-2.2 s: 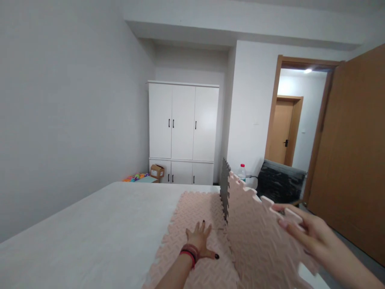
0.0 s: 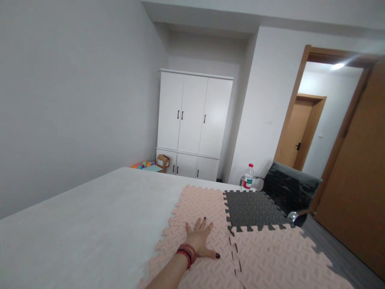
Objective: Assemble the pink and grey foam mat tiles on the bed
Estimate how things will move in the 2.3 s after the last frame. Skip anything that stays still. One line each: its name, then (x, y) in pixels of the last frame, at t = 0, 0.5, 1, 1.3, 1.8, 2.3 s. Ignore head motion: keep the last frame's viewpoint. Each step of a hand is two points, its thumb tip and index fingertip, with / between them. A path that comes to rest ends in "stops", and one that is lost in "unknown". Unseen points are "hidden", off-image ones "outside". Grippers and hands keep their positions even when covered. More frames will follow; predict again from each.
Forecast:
grey foam mat tile: (253, 209) (253, 209) (253, 207) (255, 194) (253, 200) (250, 189)
pink foam mat tile: (280, 261) (280, 261) (265, 243) (271, 238) (277, 250) (272, 249)
left hand: (216, 256)/(213, 223) (220, 223)/(218, 212) (222, 222)/(219, 210) (222, 223)/(220, 211) stops

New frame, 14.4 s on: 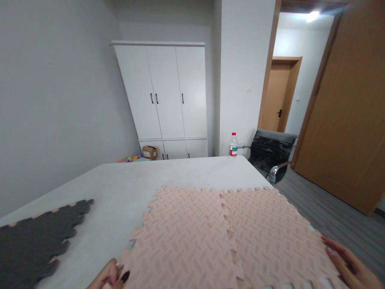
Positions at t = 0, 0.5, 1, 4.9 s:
pink foam mat tile: hidden (186, 240) hidden (189, 199)
pink foam mat tile: hidden (274, 230) (272, 230) (246, 207)

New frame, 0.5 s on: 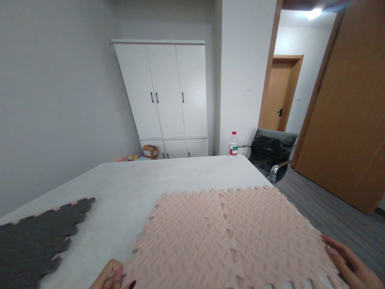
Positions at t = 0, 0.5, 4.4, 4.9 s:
grey foam mat tile: (37, 239) (37, 239) hidden (243, 173)
pink foam mat tile: (186, 239) hidden (189, 199) (189, 199)
pink foam mat tile: (274, 229) (272, 229) (246, 206) (246, 206)
right hand: (329, 251)/(325, 241) (328, 251)/(323, 240) (294, 207)/(285, 202) (277, 172)/(274, 170)

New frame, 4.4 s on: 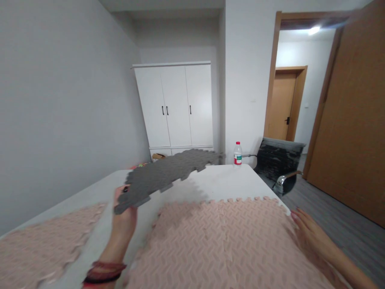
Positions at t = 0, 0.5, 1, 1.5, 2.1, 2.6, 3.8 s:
grey foam mat tile: hidden (247, 181) (243, 179) (240, 179) stops
right hand: (295, 218)/(288, 212) (278, 182)/(277, 180) (268, 185)/(267, 181) (266, 187)/(264, 184) (263, 187)/(259, 184) (255, 187)/(258, 186) (251, 194)/(255, 183)

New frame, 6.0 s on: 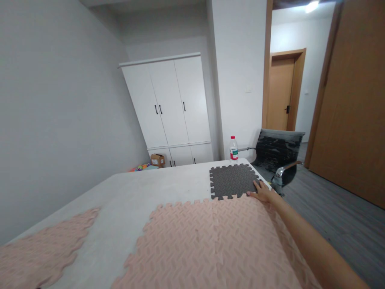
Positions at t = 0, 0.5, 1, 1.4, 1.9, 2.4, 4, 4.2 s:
pink foam mat tile: (45, 250) (101, 205) (145, 169) (178, 187) (187, 182) (187, 186) stops
right hand: (248, 192)/(255, 181) (249, 188)/(255, 181) (231, 170)/(225, 177) (210, 183)/(211, 180) (209, 191)/(210, 183) (208, 194)/(212, 185) (205, 194)/(208, 186) (201, 195)/(208, 187)

